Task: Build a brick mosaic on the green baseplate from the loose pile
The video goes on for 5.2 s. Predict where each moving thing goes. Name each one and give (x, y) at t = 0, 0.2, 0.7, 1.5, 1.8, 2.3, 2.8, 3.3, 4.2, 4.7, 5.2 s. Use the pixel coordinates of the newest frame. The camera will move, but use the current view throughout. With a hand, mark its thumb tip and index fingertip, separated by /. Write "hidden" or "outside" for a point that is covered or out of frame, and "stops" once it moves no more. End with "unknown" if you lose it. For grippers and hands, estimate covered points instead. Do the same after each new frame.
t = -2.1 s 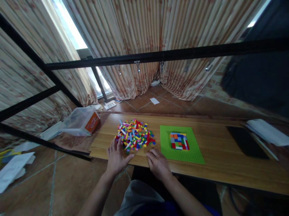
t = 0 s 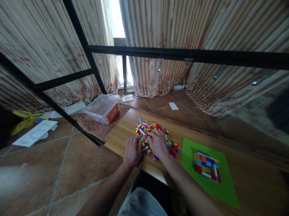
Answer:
white brick: hidden hidden hidden hidden (150, 140) (144, 144) (152, 149) (206, 172) (218, 166) (213, 166) (213, 168)
left hand: (141, 142)/(140, 137) (141, 142)/(141, 137) (141, 142)/(141, 137) (139, 142)/(140, 136) (140, 143)/(141, 137) (142, 148)/(144, 148) (145, 149)/(144, 150) (148, 152)/(147, 150) stops
right hand: (149, 136)/(147, 136) (143, 132)/(143, 133) (147, 133)/(146, 136) (147, 146)/(142, 144) (151, 142)/(148, 142) (144, 146)/(140, 146) (151, 150)/(149, 152) (205, 176)/(204, 177) (223, 172)/(218, 168) (213, 169)/(211, 165) (212, 168)/(208, 165)

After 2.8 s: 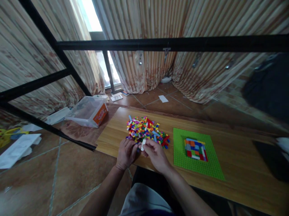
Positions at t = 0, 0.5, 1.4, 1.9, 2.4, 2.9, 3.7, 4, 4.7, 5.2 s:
white brick: (143, 145) (195, 156) (205, 148) (201, 149) stops
left hand: (137, 146)/(137, 147) (141, 148)/(140, 146) (140, 147)/(139, 145) (140, 147)/(139, 145) (140, 147)/(138, 145) (140, 147)/(138, 145) (131, 143)/(134, 141) stops
right hand: (142, 146)/(141, 148) (194, 160)/(194, 160) (208, 152)/(205, 150) (201, 151)/(199, 148) (200, 151)/(197, 149) (212, 156)/(206, 151) (157, 158)/(152, 155) (170, 147)/(165, 143) (166, 139)/(164, 139) (168, 142)/(167, 142)

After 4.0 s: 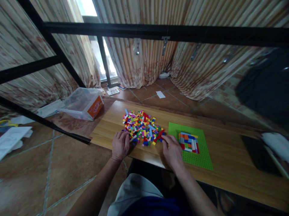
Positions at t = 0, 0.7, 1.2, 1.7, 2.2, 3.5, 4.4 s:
long red brick: (159, 135) (159, 135) (161, 135) (149, 155) (151, 160) (182, 139) (186, 143)
left hand: (128, 136)/(130, 134) (128, 135)/(130, 133) (128, 135)/(129, 134) (146, 151)/(146, 149) (150, 155)/(149, 153) (181, 139)/(185, 138) (190, 149)/(189, 146)
right hand: (164, 141)/(160, 137) (161, 133)/(159, 133) (162, 135)/(161, 136) (146, 156)/(147, 156) (157, 154)/(153, 154) (213, 167)/(206, 162) (211, 168)/(203, 163)

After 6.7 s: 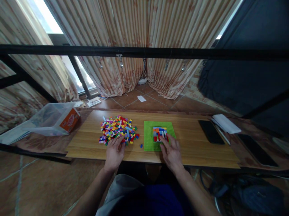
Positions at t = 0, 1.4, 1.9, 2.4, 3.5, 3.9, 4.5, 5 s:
long light blue brick: (129, 128) (129, 128) (129, 128) (127, 129) (138, 128) (137, 128) (164, 132) (170, 135)
left hand: (125, 143)/(126, 137) (107, 136)/(105, 131) (109, 136)/(108, 132) stops
right hand: (163, 145)/(160, 138) (142, 148)/(140, 143) (134, 133)/(132, 130) (125, 129)/(126, 130) (134, 129)/(135, 130) (135, 129)/(134, 130) (163, 133)/(163, 132) (173, 133)/(174, 135)

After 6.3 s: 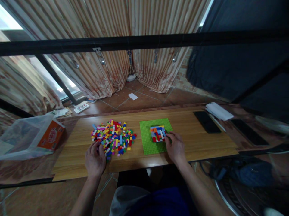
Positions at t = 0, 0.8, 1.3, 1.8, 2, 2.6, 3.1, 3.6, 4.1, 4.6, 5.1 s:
right hand: (166, 137)/(165, 135) (167, 136)/(165, 134) (165, 136)/(162, 136) (165, 127)/(167, 125) (164, 128)/(165, 126) (164, 129)/(165, 125) (156, 144)/(154, 140) (129, 151)/(127, 148) (127, 144)/(125, 141) (134, 141)/(132, 138) (130, 136)/(129, 135)

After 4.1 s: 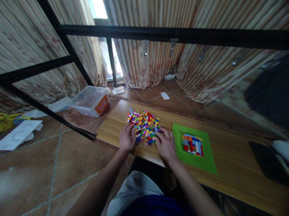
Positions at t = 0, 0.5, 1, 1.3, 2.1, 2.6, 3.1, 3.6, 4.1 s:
small purple brick: hidden hidden hidden hidden (160, 129) (188, 150) (207, 151) (196, 142) (196, 144)
right hand: (156, 137)/(154, 133) (164, 137)/(162, 133) (161, 131)/(159, 130) (157, 130)/(155, 129) (159, 130)/(157, 130) (191, 150)/(189, 149) (206, 152)/(204, 147) (197, 145)/(195, 140) (198, 147)/(195, 140)

